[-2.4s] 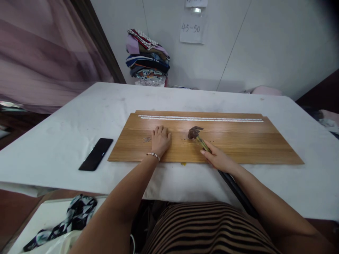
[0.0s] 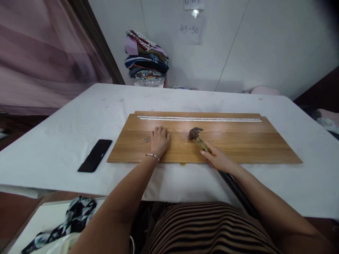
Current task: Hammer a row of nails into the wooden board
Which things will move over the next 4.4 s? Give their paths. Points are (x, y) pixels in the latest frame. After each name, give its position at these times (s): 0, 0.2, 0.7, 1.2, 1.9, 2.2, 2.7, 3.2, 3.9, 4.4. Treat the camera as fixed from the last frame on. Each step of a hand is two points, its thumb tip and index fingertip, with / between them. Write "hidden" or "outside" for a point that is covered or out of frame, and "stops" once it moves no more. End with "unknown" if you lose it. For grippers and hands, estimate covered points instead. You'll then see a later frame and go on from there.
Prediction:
claw hammer with black grip: (224, 176) (224, 175) (224, 176) (224, 176) (225, 176) (225, 176) (224, 175) (191, 152) (170, 172) (172, 173)
left hand: (168, 134)/(168, 132) (168, 134)/(168, 131) (168, 134)/(168, 131) (168, 134)/(168, 131) (168, 134)/(168, 132) (169, 134)/(167, 131) (167, 133)/(168, 131) (199, 115)/(200, 124) (190, 136)/(188, 142) (192, 137)/(190, 143)
right hand: (201, 150)/(198, 139) (202, 150)/(197, 138) (201, 150)/(197, 139) (201, 150)/(197, 139) (201, 150)/(198, 139) (201, 149)/(197, 139) (202, 149)/(199, 138) (185, 134)/(188, 116) (218, 132)/(218, 129) (218, 132)/(218, 129)

